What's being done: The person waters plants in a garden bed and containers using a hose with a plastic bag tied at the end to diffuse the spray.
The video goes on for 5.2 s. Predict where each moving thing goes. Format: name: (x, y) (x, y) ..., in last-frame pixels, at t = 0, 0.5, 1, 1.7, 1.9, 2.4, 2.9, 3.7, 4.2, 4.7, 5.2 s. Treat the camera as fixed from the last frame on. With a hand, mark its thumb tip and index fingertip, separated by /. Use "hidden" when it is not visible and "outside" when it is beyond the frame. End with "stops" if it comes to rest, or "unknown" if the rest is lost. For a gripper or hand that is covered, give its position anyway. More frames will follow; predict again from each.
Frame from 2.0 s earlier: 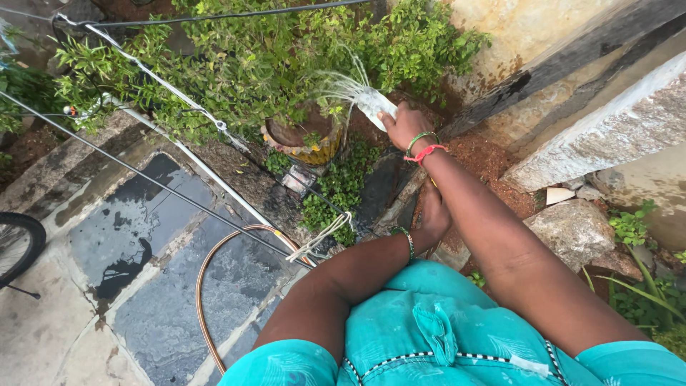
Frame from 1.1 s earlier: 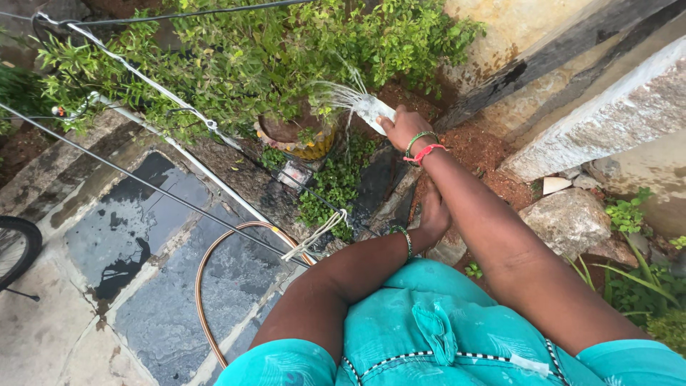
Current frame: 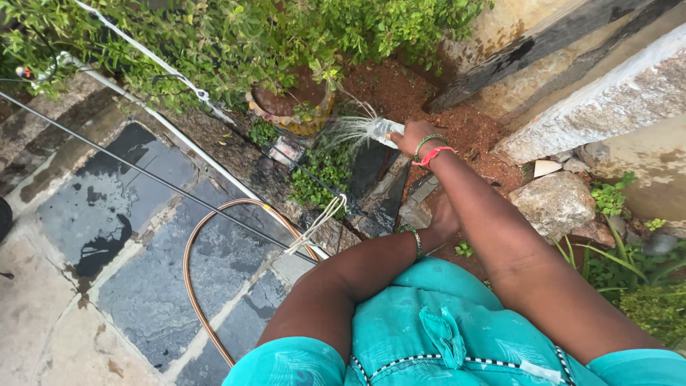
garden hose with plastic bag nozzle: (386, 132) (384, 123) (382, 126) (384, 125) (386, 124) (381, 125) (379, 123) (410, 91) (413, 96) (399, 118) (390, 144)
left hand: (477, 200)/(471, 187) (452, 177)/(449, 170) (437, 170)/(448, 175) (407, 164)/(431, 168) (384, 146)/(406, 150) (388, 126)/(393, 134) (388, 127)/(386, 131) (420, 102)/(415, 105) (421, 107)/(419, 110) (408, 123)/(408, 132) (399, 145)/(389, 154)
right hand: (390, 136)/(408, 133) (386, 130)/(409, 129) (383, 133)/(405, 128) (386, 134)/(400, 143) (389, 135)/(405, 133) (389, 140)/(396, 133) (389, 138)/(395, 131) (416, 109)/(426, 106) (418, 112)/(427, 114) (407, 131)/(419, 130) (402, 154)/(412, 151)

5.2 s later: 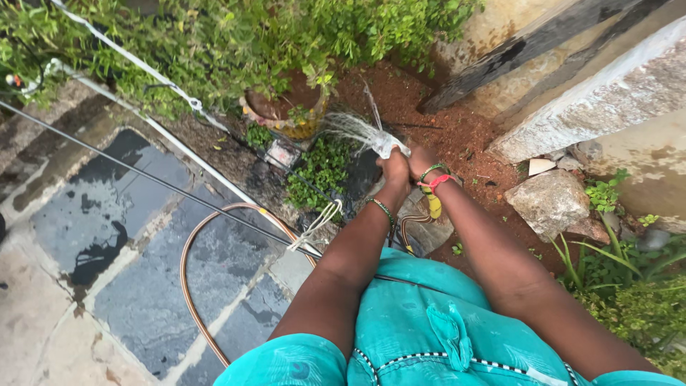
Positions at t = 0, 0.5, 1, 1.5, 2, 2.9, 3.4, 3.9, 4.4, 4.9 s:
garden hose with plastic bag nozzle: (387, 145) (386, 156) (407, 119) (428, 79) (428, 87) (374, 88) (356, 93) (375, 88) (428, 100) (433, 104)
left hand: (396, 146)/(387, 155) (394, 155)/(386, 168) (413, 128)/(407, 126) (430, 99)/(420, 84) (434, 105)/(419, 98) (394, 104)/(368, 99) (371, 105)/(349, 100) (384, 107)/(367, 98) (429, 122)/(423, 106) (434, 126)/(421, 109)
right hand: (400, 155)/(409, 151) (398, 164)/(400, 164) (413, 135)/(424, 133) (433, 102)/(442, 97) (427, 105)/(439, 106) (387, 105)/(394, 99) (368, 107)/(374, 104) (381, 106)/(390, 106) (424, 116)/(434, 123) (432, 121)/(436, 129)

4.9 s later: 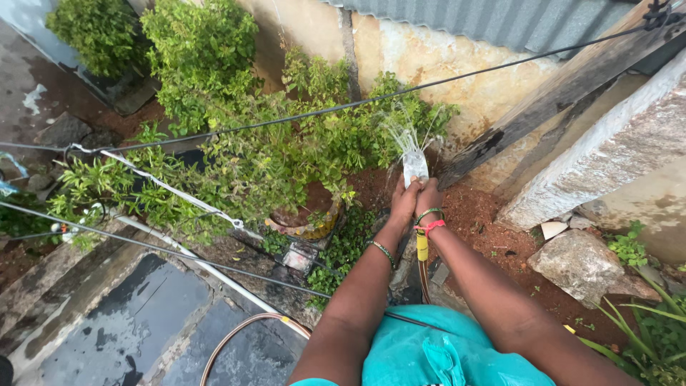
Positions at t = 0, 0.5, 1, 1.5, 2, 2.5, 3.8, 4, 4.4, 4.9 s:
garden hose with plastic bag nozzle: (415, 167) (402, 162) (384, 140) (389, 139) (391, 137) (395, 144) (365, 152) (359, 153) (338, 156) (306, 157)
left hand: (419, 184)/(407, 173) (394, 174)/(398, 170) (380, 156)/(396, 155) (383, 171)/(391, 161) (383, 165)/(386, 157) (401, 167)/(399, 165) (395, 176)/(392, 172) (389, 175)/(383, 170) (379, 175)/(368, 173) (348, 173)/(337, 171)
right hand: (419, 181)/(425, 188) (405, 173)/(413, 180) (381, 144)/(391, 160) (388, 141)/(395, 159) (389, 138)/(394, 158) (411, 135)/(400, 153) (374, 150)/(376, 165) (364, 150)/(371, 166) (348, 154)/(350, 161) (311, 156)/(318, 167)

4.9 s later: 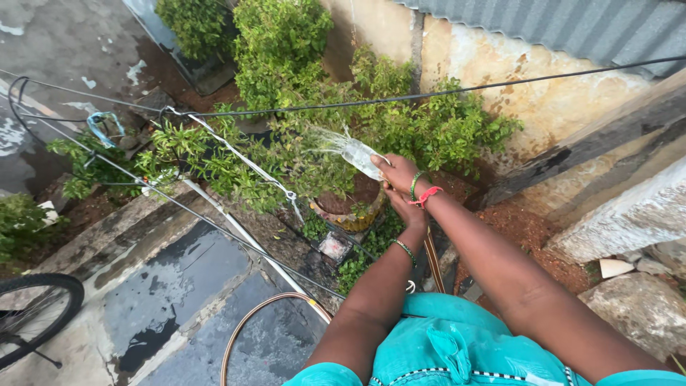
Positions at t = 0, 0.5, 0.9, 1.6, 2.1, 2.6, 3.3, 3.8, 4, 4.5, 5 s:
garden hose with plastic bag nozzle: (363, 159) (354, 161) (351, 164) (385, 163) (371, 162) (385, 172) (387, 194) (424, 161) (436, 164) (427, 148) (375, 134)
left hand: (402, 180)/(390, 176) (387, 182)/(381, 178) (387, 182)/(380, 179) (402, 185)/(406, 183) (400, 183)/(392, 182) (404, 196)/(406, 195) (406, 212)/(415, 210) (427, 193)/(428, 189) (435, 192)/(435, 194) (430, 180)/(420, 169) (396, 163)/(378, 155)
right hand: (373, 159)/(375, 170) (360, 161)/(370, 173) (356, 163)/(366, 174) (392, 161)/(397, 184) (378, 160)/(386, 175) (390, 169)/(397, 188) (394, 190)/(403, 212) (428, 163)/(431, 171) (440, 167)/(442, 174) (432, 156)/(438, 154) (384, 144)/(388, 133)

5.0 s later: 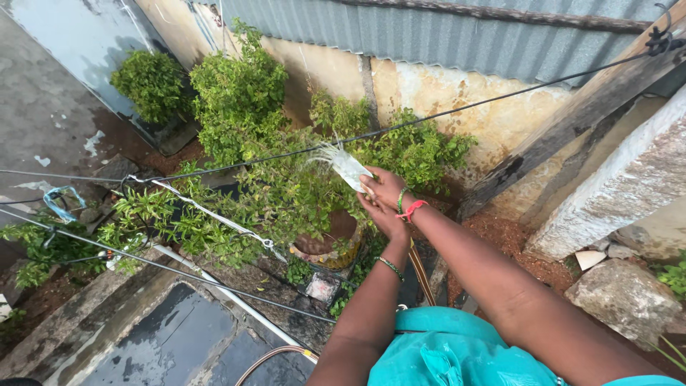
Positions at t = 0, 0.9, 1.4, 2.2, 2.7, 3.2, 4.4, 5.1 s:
garden hose with plastic bag nozzle: (352, 170) (310, 194) (322, 187) (339, 192) (391, 180) (404, 184) (419, 190) (420, 164)
left hand: (376, 196)/(358, 190) (353, 198)/(330, 202) (354, 203)/(338, 203) (359, 208)/(351, 207) (401, 209)/(385, 198) (403, 212)/(395, 199) (411, 213)/(407, 205) (416, 181)/(411, 180)
right hand: (362, 179)/(364, 167) (323, 196)/(320, 190) (333, 194)/(338, 182) (345, 194)/(347, 188) (394, 187)/(399, 190) (404, 189)/(412, 195) (418, 194)/(425, 202) (417, 167)/(416, 176)

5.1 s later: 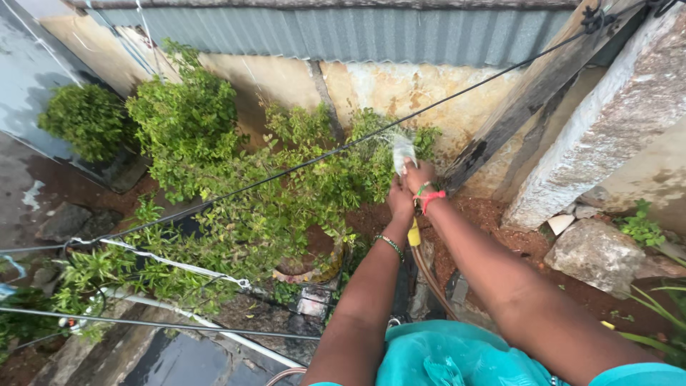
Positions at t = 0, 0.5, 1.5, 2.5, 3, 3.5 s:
garden hose with plastic bag nozzle: (404, 157) (412, 160) (415, 141) (357, 172) (401, 151) (357, 166)
left hand: (404, 174)/(399, 173) (409, 190)/(406, 186) (425, 194)/(443, 209) (413, 200)/(421, 199) (413, 196)/(421, 204) (398, 203)/(403, 203)
right hand: (402, 161)/(403, 169) (418, 167)/(413, 175) (426, 138)/(419, 151) (371, 185)/(371, 175) (398, 162)/(404, 163) (366, 179)/(374, 162)

